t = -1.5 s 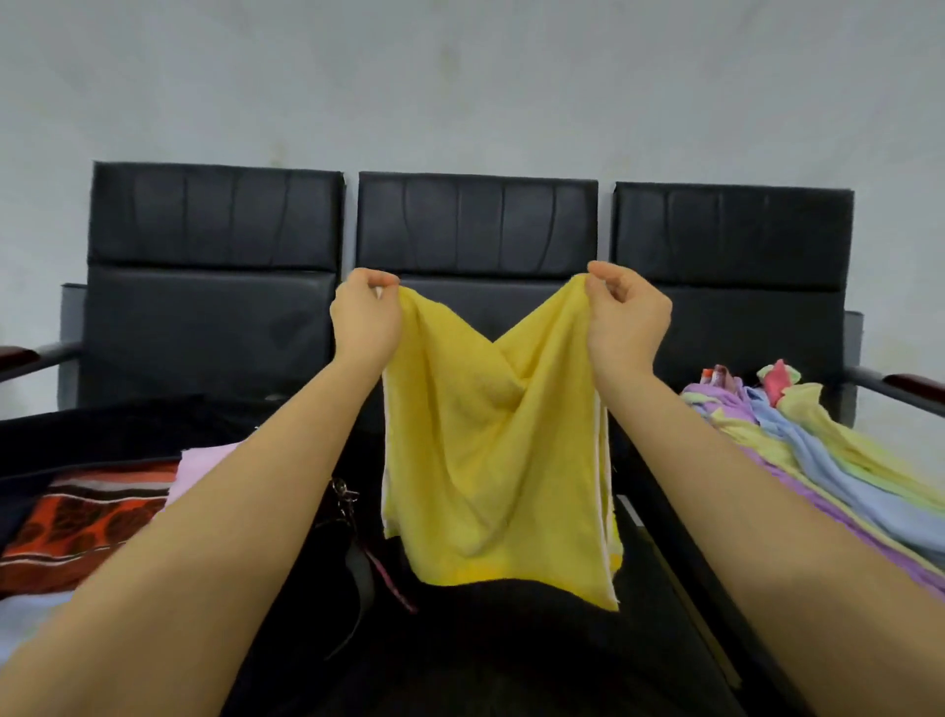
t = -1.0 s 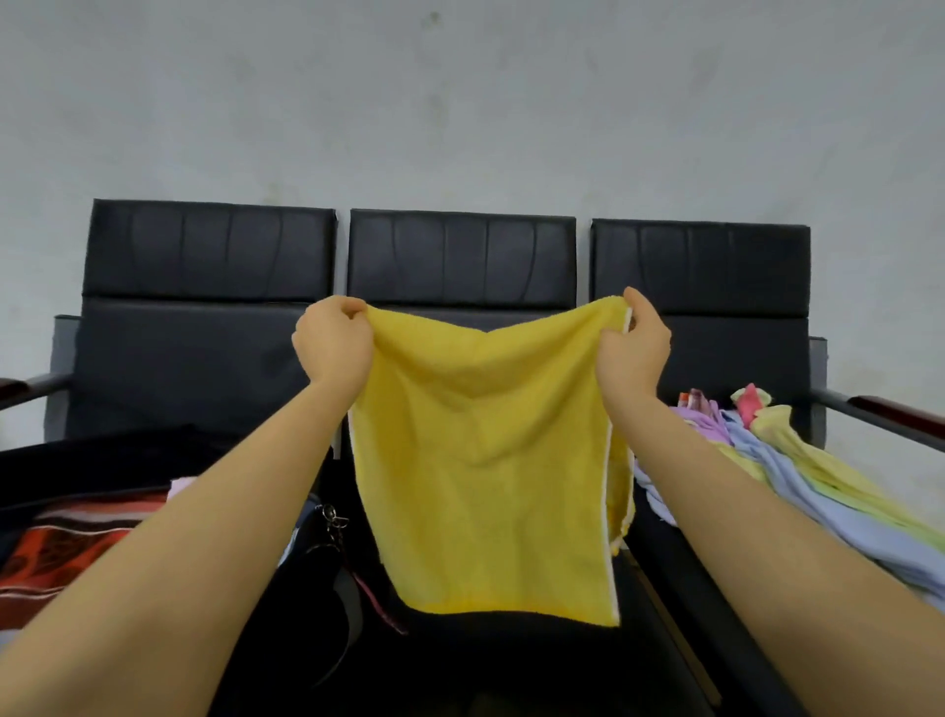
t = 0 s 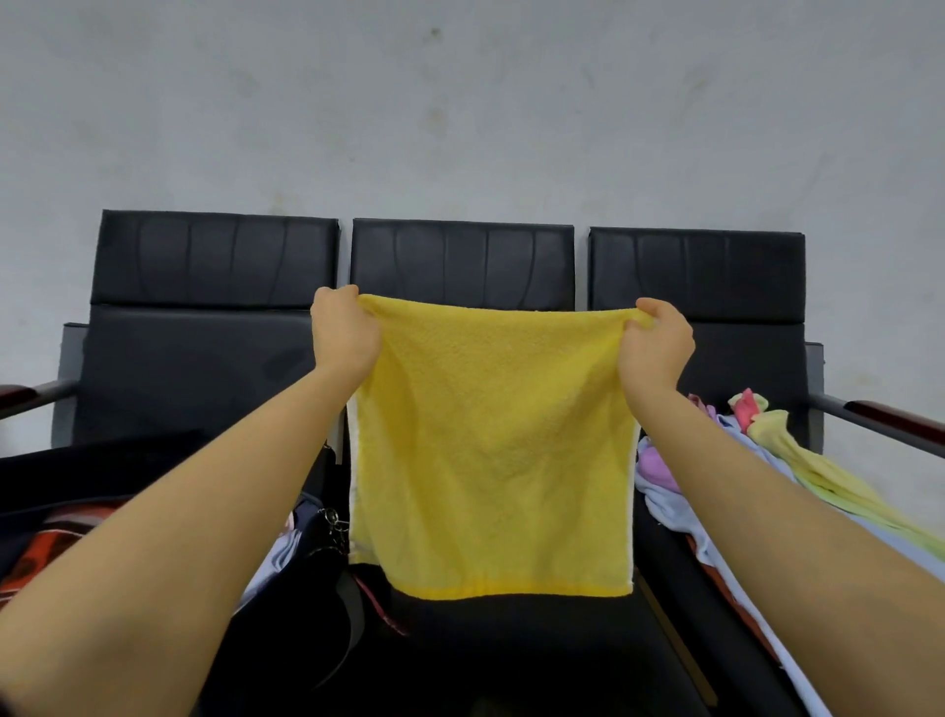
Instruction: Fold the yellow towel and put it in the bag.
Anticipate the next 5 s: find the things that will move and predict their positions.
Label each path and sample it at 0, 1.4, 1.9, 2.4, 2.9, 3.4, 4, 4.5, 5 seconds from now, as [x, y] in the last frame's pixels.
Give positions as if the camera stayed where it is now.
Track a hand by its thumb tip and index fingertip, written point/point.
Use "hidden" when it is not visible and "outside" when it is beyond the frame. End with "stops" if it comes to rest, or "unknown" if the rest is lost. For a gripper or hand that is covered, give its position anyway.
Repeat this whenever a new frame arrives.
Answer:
yellow towel: [496, 451] [512, 487] [509, 478] [515, 445] [517, 575] [511, 579] [507, 579] [526, 593] [513, 591]
left hand: [346, 318]/[360, 315] [373, 376]/[367, 353] [413, 383]/[420, 366] [407, 435]/[425, 424] [396, 512]/[401, 522] [403, 519]/[404, 501] [428, 548]/[422, 524] [427, 590]/[408, 565] [420, 562]/[423, 538]
right hand: [644, 323]/[644, 297] [646, 365]/[639, 370] [620, 383]/[603, 383] [630, 422]/[622, 413] [619, 504]/[626, 527] [606, 512]/[607, 519] [543, 530]/[543, 508] [549, 567]/[547, 564] [499, 599]/[509, 561]

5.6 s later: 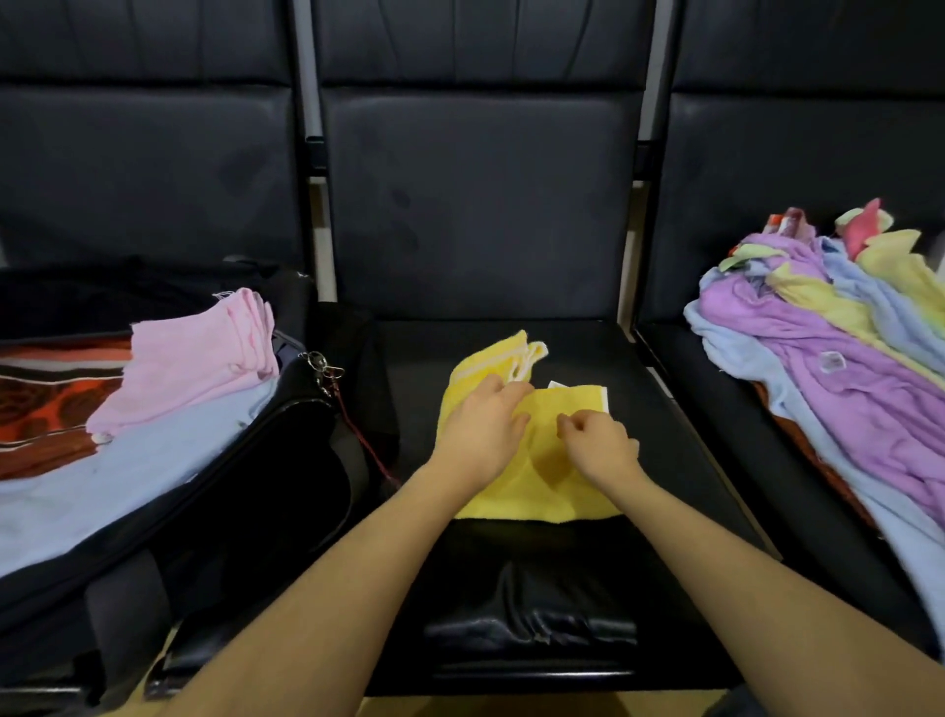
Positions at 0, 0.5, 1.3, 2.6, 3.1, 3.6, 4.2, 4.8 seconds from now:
yellow towel: [534, 451] [527, 449] [549, 460] [212, 368] [128, 486] [129, 503] [53, 484] [53, 484]
left hand: [524, 403]/[528, 372] [486, 442]/[473, 415] [517, 440]/[498, 408] outside outside outside [97, 394]/[117, 398] [645, 326]/[651, 332]
right hand: [565, 410]/[562, 437] [568, 443]/[580, 449] [582, 431]/[631, 432] [83, 309]/[153, 309] [10, 478]/[99, 423] outside/[51, 468] [206, 370]/[210, 392] [702, 328]/[695, 345]

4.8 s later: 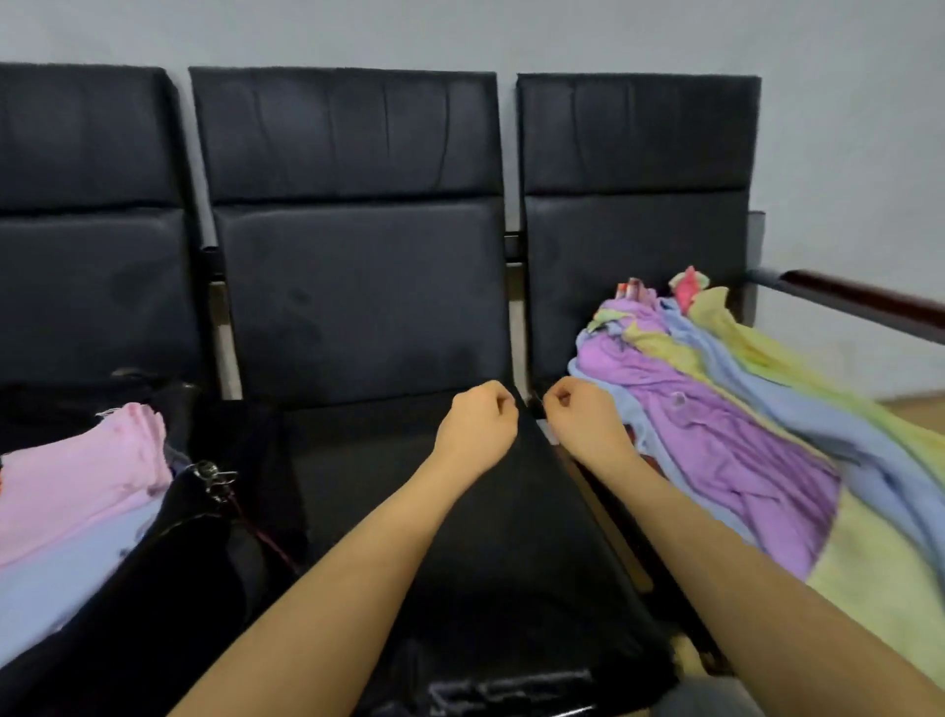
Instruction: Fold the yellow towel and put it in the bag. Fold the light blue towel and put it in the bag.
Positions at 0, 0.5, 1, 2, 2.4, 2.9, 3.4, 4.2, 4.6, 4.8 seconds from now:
light blue towel: [805, 414] [805, 414] [896, 412] [791, 460] [593, 547] [540, 542] [500, 530] [444, 526] [425, 540] [425, 542]
left hand: [505, 399]/[513, 402] [703, 393]/[709, 399] [722, 405]/[750, 367] [520, 359]/[528, 362] [370, 431]/[388, 417] [401, 538]/[372, 472] [374, 523]/[399, 502] [355, 437]/[365, 437] [350, 447]/[359, 444] [357, 488]/[370, 478]
right hand: [552, 394]/[547, 410] [759, 396]/[761, 385] [761, 383]/[750, 389] [562, 384]/[563, 373] [393, 445]/[414, 445] [452, 531]/[442, 496] [466, 474]/[462, 452] [424, 437]/[407, 453] [404, 454]/[410, 472] [416, 456]/[436, 481]

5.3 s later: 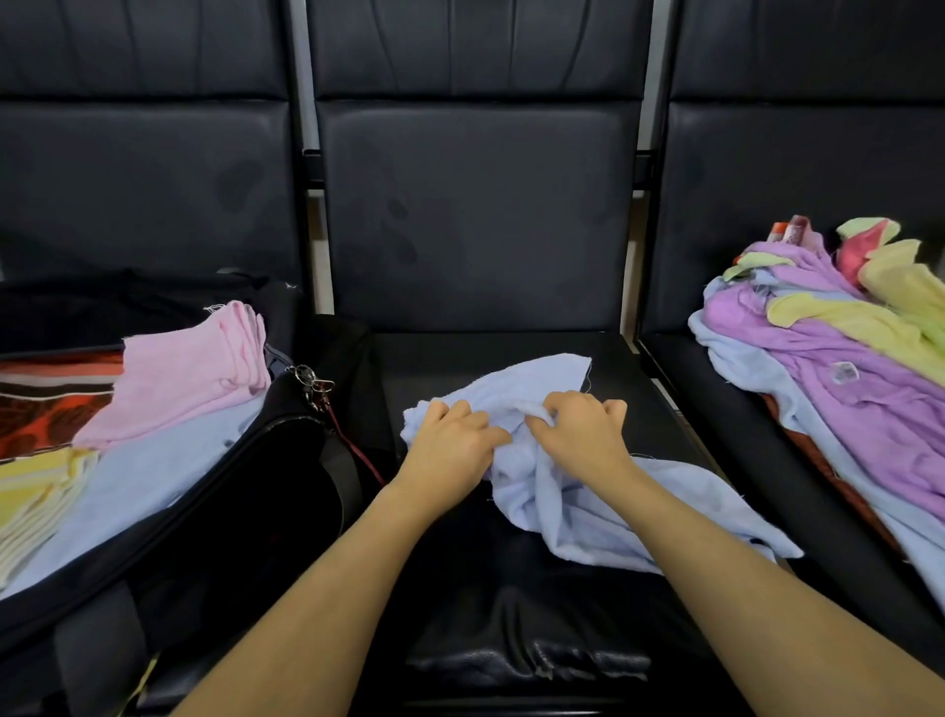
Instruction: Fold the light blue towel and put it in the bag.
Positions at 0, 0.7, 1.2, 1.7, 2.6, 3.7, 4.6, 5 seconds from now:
light blue towel: [573, 495] [508, 430] [504, 447] [499, 431] [521, 397] [542, 338] [563, 272] [550, 256]
left hand: [475, 480]/[494, 468] [393, 347]/[399, 311] [444, 380]/[423, 390] [369, 325]/[362, 329] [321, 207]/[348, 186] [293, 65]/[301, 35] [254, 27]/outside outside/[270, 1]
right hand: [540, 404]/[553, 430] [605, 316]/[601, 300] [571, 325]/[571, 336] [639, 311]/[629, 342] [758, 100]/[726, 108] [871, 50]/[846, 52] [902, 20]/[852, 38] outside

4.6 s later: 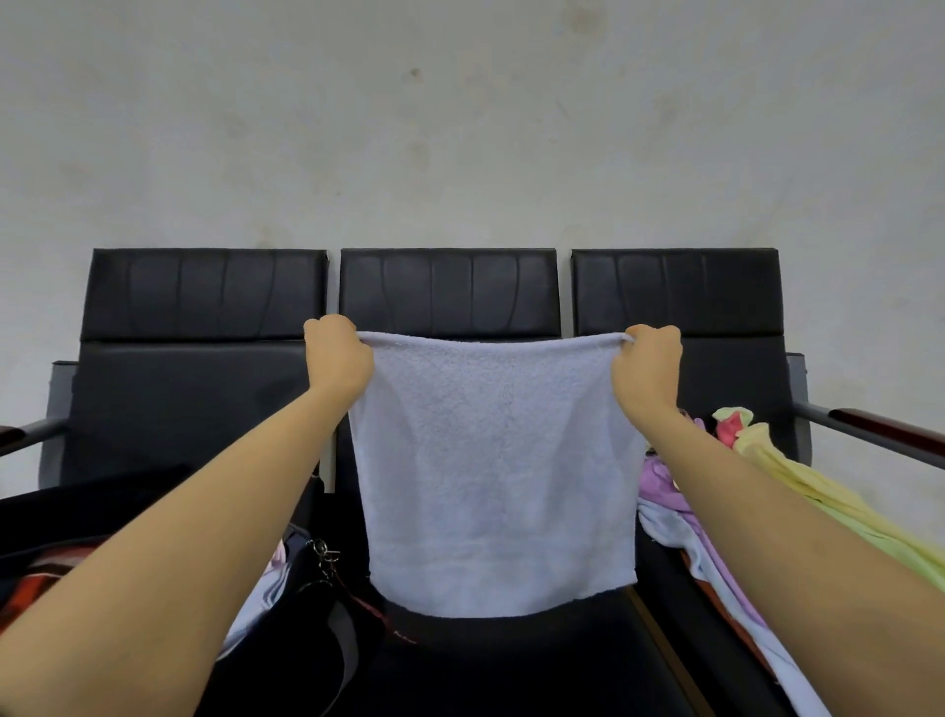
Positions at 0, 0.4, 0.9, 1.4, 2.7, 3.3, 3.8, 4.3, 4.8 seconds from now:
light blue towel: [496, 473] [491, 461] [485, 470] [495, 488] [510, 599] [509, 632] [507, 632] [516, 630] [521, 627]
left hand: [335, 356]/[351, 351] [331, 336]/[342, 338] [330, 353]/[349, 352] [354, 388]/[347, 364] [371, 520]/[378, 530] [404, 593]/[404, 561] [410, 580]/[407, 558] [426, 612]/[418, 592] [431, 673]/[423, 653]
right hand: [642, 350]/[621, 358] [623, 319]/[625, 329] [629, 353]/[620, 360] [628, 364]/[610, 380] [628, 509]/[618, 528] [600, 567]/[601, 570] [582, 568]/[589, 546] [534, 599]/[524, 581] [531, 616]/[526, 578]

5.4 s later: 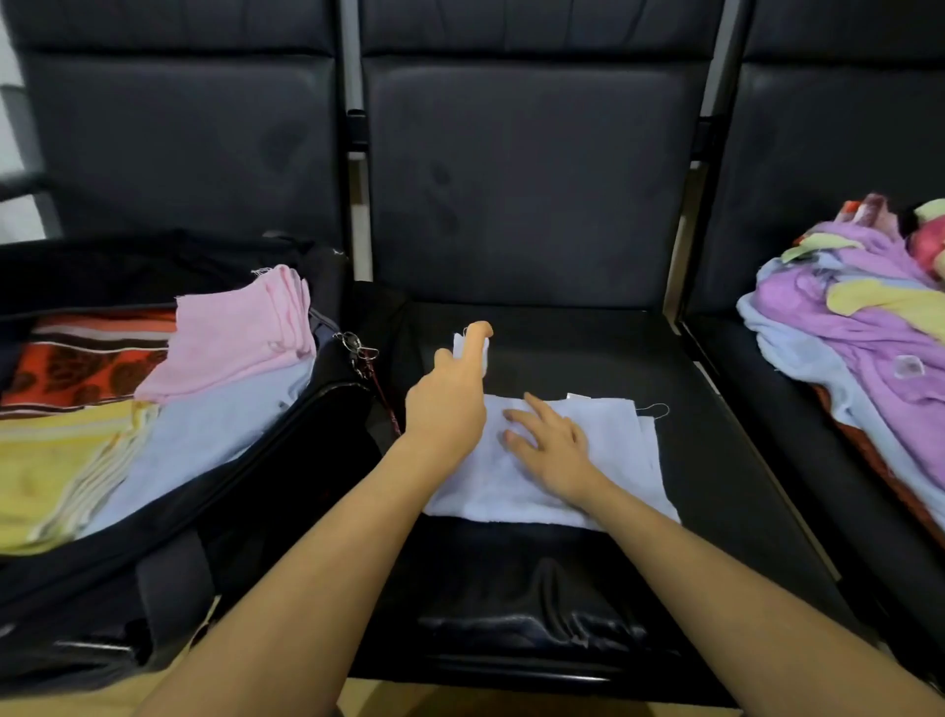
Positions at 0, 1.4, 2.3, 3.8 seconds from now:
light blue towel: [524, 461] [557, 426] [154, 386] [197, 430]
left hand: [459, 376]/[479, 332] [499, 402]/[503, 360] [123, 348]/[119, 329] [632, 318]/[638, 315]
right hand: [505, 429]/[504, 409] [587, 376]/[610, 373] [225, 304]/[269, 278] [726, 328]/[711, 331]

